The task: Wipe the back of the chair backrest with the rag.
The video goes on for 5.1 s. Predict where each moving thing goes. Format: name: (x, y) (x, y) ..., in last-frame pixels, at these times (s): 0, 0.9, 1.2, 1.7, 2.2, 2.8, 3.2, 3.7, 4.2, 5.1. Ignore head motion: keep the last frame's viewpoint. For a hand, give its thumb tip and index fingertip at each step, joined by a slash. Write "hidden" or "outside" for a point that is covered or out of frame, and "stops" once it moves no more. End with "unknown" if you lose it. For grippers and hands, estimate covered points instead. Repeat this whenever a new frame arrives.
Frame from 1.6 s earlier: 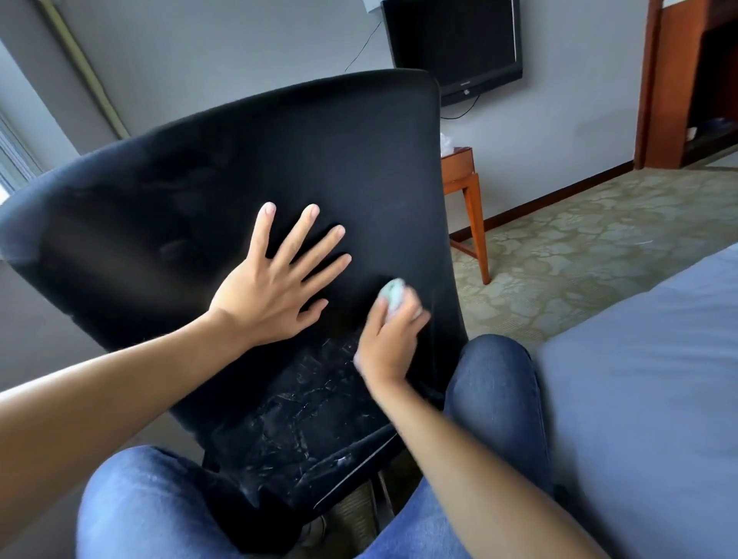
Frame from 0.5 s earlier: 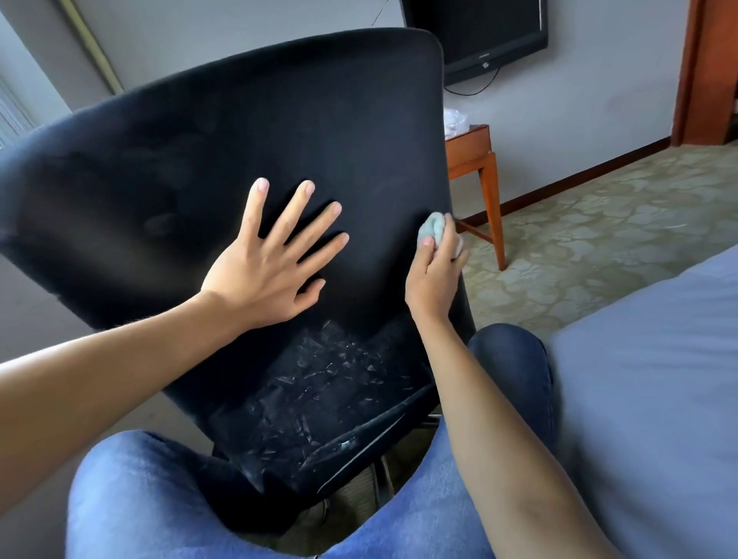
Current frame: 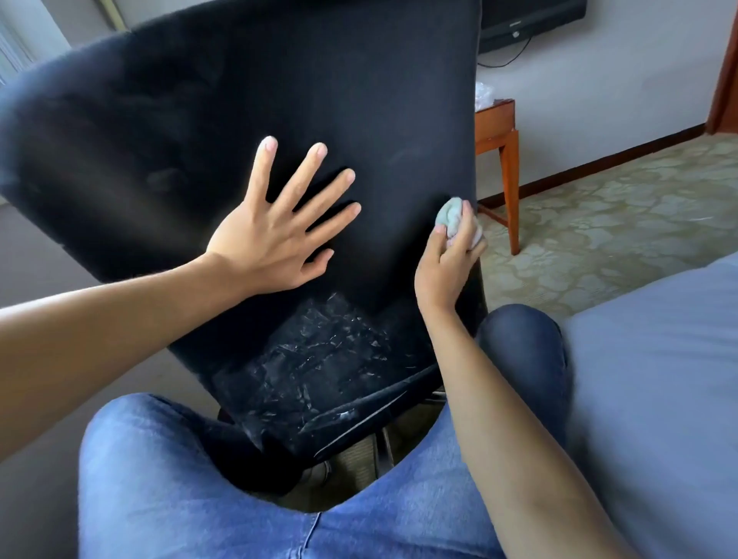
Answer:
black leather office chair: (311, 225) (311, 221) (303, 225) (294, 220) (292, 203) (259, 241) (263, 239) (260, 243) (253, 250) (236, 267)
pale blue and pink rag: (454, 220) (413, 372) (454, 363) (457, 307) (450, 342) (405, 266) (270, 332) (224, 380) (268, 369) (188, 369)
left hand: (333, 244)/(357, 194) (350, 238)/(373, 187) (333, 244)/(358, 193) (333, 235)/(354, 184) (317, 233)/(339, 185) (233, 264)/(256, 218) (248, 277)/(264, 231) (208, 274)/(223, 225) (188, 255)/(210, 206) (163, 183)/(135, 76)
right hand: (442, 229)/(464, 206) (452, 382)/(442, 384) (439, 356)/(447, 342) (475, 282)/(477, 286) (480, 304)/(483, 304) (403, 255)/(434, 249) (263, 332)/(279, 301) (209, 374)/(235, 356) (269, 349)/(287, 358) (208, 372)/(183, 352)

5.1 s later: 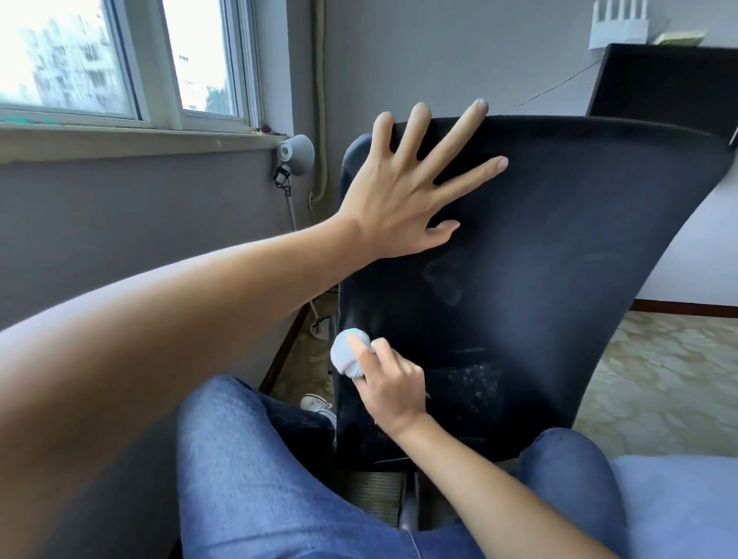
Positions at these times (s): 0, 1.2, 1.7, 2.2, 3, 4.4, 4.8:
black leather office chair: (484, 300) (482, 293) (483, 290) (480, 286) (488, 257) (495, 240) (494, 244)
pale blue and pink rag: (352, 353) (519, 348) (383, 383) (379, 393) (516, 339) (530, 307) (413, 230)
left hand: (454, 215)/(503, 145) (464, 226)/(513, 143) (458, 224)/(501, 142) (457, 226)/(492, 147) (475, 253)/(497, 203) (415, 312)/(419, 286) (395, 286)/(391, 262)
right hand: (362, 361)/(358, 337) (515, 336)/(541, 336) (398, 383)/(400, 371) (397, 396)/(399, 379) (520, 338)/(543, 328) (533, 308)/(555, 296) (405, 230)/(400, 219)

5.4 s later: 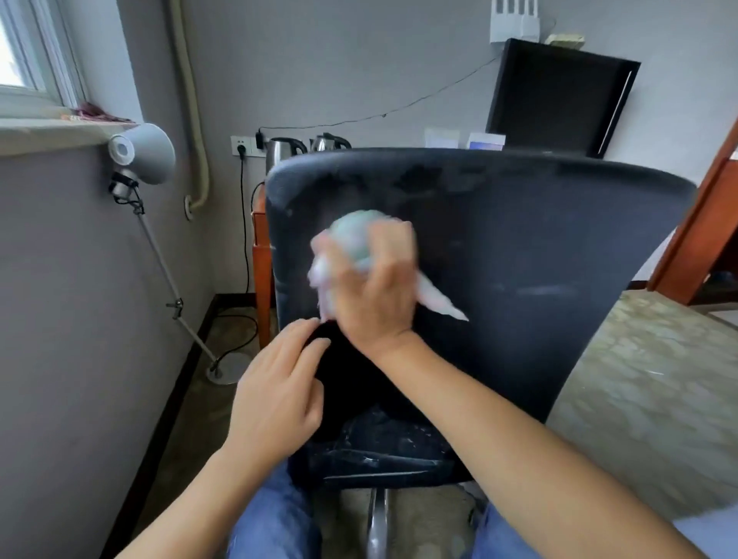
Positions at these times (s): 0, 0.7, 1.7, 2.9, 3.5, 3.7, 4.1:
black leather office chair: (438, 317) (416, 282) (359, 311) (367, 330) stops
pale blue and pink rag: (360, 254) (415, 347) (308, 398) (361, 428) (351, 418) (354, 415) (401, 470)
left hand: (306, 375)/(323, 338) (310, 389)/(271, 338) (317, 398)/(297, 392) (358, 444)/(355, 413) (347, 429)/(338, 402) (353, 432)/(343, 400) (395, 483)/(393, 456)
right hand: (343, 247)/(334, 226) (414, 324)/(387, 324) (386, 376)/(363, 356) (384, 433)/(374, 451) (440, 445)/(440, 440) (432, 437)/(418, 427) (430, 487)/(421, 476)

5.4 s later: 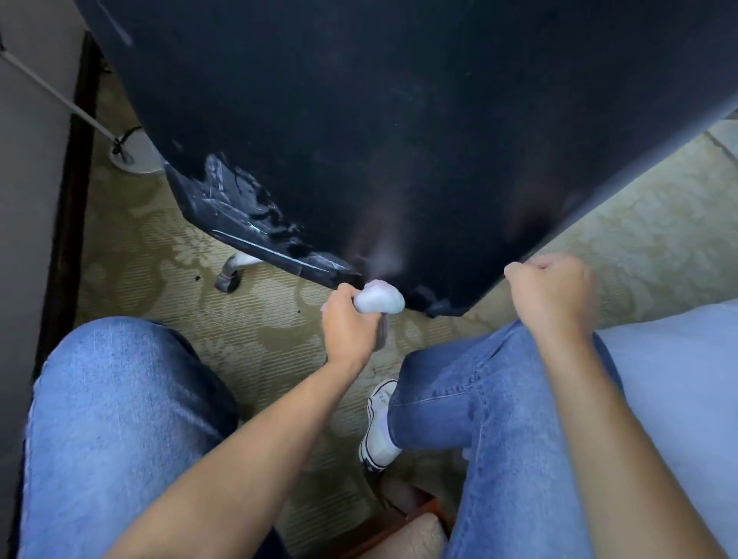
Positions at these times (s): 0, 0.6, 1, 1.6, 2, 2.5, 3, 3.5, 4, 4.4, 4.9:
black leather office chair: (392, 127) (356, 101) (363, 94) (401, 86) (401, 86) (401, 86) (382, 67) (368, 57) (362, 49) (351, 56) (334, 1)
pale blue and pink rag: (377, 301) (413, 319) (368, 296) (285, 251) (271, 253) (300, 269) (252, 216) (250, 222) (237, 228) (272, 229) (261, 206)
left hand: (371, 304)/(364, 308) (421, 328)/(426, 336) (346, 301)/(359, 289) (287, 271)/(301, 260) (244, 271)/(256, 252) (237, 271)/(224, 214) (176, 189)/(148, 111) (157, 198)/(151, 113) (174, 165)/(156, 112) (190, 165)/(161, 116) (173, 156)/(158, 113)
right hand: (517, 274)/(521, 264) (432, 270)/(480, 258) (437, 268)/(476, 256) (307, 298)/(290, 235) (280, 225)/(263, 213) (309, 266)/(303, 256) (241, 214)/(253, 205) (261, 238)/(254, 211) (243, 245)/(234, 220) (256, 223)/(269, 204) (258, 210)/(256, 192)

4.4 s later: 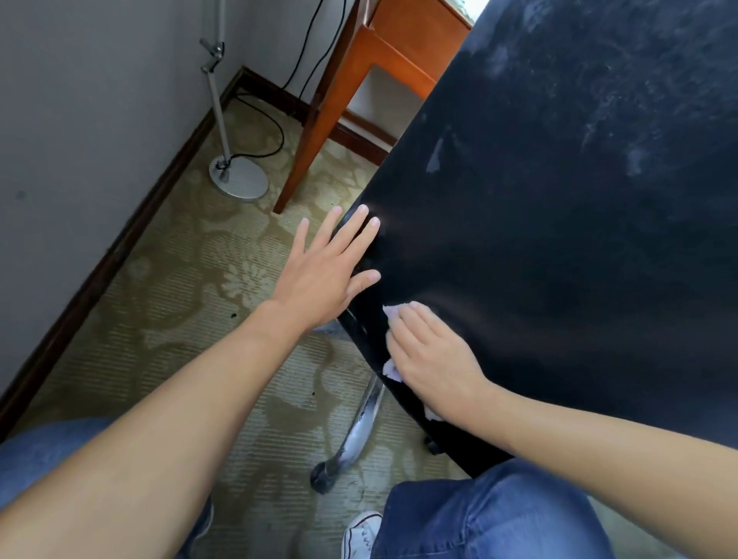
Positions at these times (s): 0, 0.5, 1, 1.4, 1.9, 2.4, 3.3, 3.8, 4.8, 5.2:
black leather office chair: (548, 259) (575, 233) (539, 247) (539, 247) (539, 247) (562, 259) outside outside outside outside
pale blue and pink rag: (406, 352) (413, 331) (360, 301) (354, 231) (362, 238) (416, 395) outside outside outside outside
left hand: (374, 271)/(368, 220) (369, 260)/(368, 217) (303, 260)/(309, 201) (322, 265)/(322, 207) (302, 273)/(303, 231) (385, 317)/(392, 256) outside outside unknown
right hand: (397, 341)/(409, 326) (410, 334)/(412, 317) (371, 313)/(367, 282) (353, 221)/(349, 203) (364, 226)/(368, 219) (422, 401)/(413, 380) outside outside outside outside

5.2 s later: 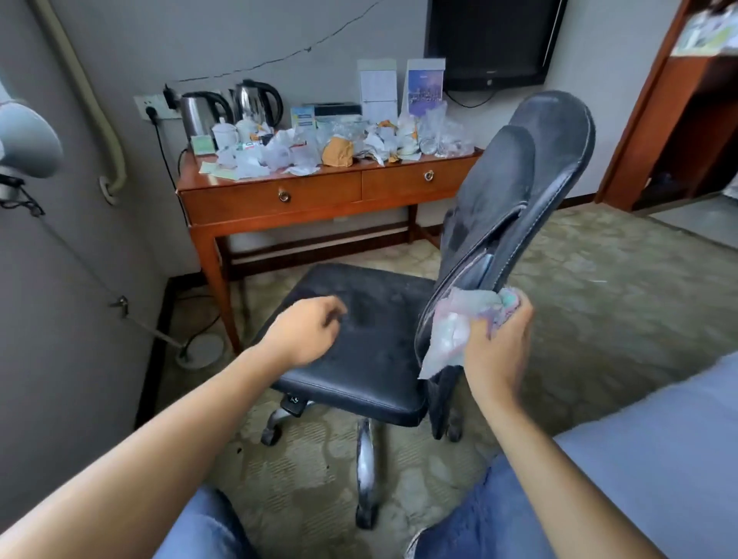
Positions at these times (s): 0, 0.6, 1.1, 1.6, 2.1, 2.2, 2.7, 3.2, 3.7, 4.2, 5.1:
black leather office chair: (432, 305) (418, 275) (393, 278) (367, 283) (312, 316) (307, 317) (299, 303) (270, 307) (289, 306) (303, 298) (277, 263)
pale blue and pink rag: (467, 323) (417, 393) (437, 352) (442, 352) (391, 407) (371, 417) (306, 334) (270, 374) (313, 419) (300, 368) (207, 183)
left hand: (333, 320)/(343, 313) (340, 374)/(332, 357) (316, 323)/(301, 310) (301, 356)/(273, 343) (301, 430)/(261, 417) (303, 429)/(267, 409) (290, 402)/(266, 376) (271, 405)/(231, 381) (258, 385)/(243, 374) (278, 387)/(260, 391) (210, 293)/(212, 252)
right hand: (486, 312)/(509, 290) (413, 377)/(426, 382) (426, 348)/(442, 344) (430, 351)/(443, 357) (374, 426)/(378, 394) (363, 439)/(359, 401) (294, 337)/(299, 330) (267, 376)/(261, 374) (309, 428)/(304, 431) (292, 381)/(279, 373) (214, 201)/(202, 178)

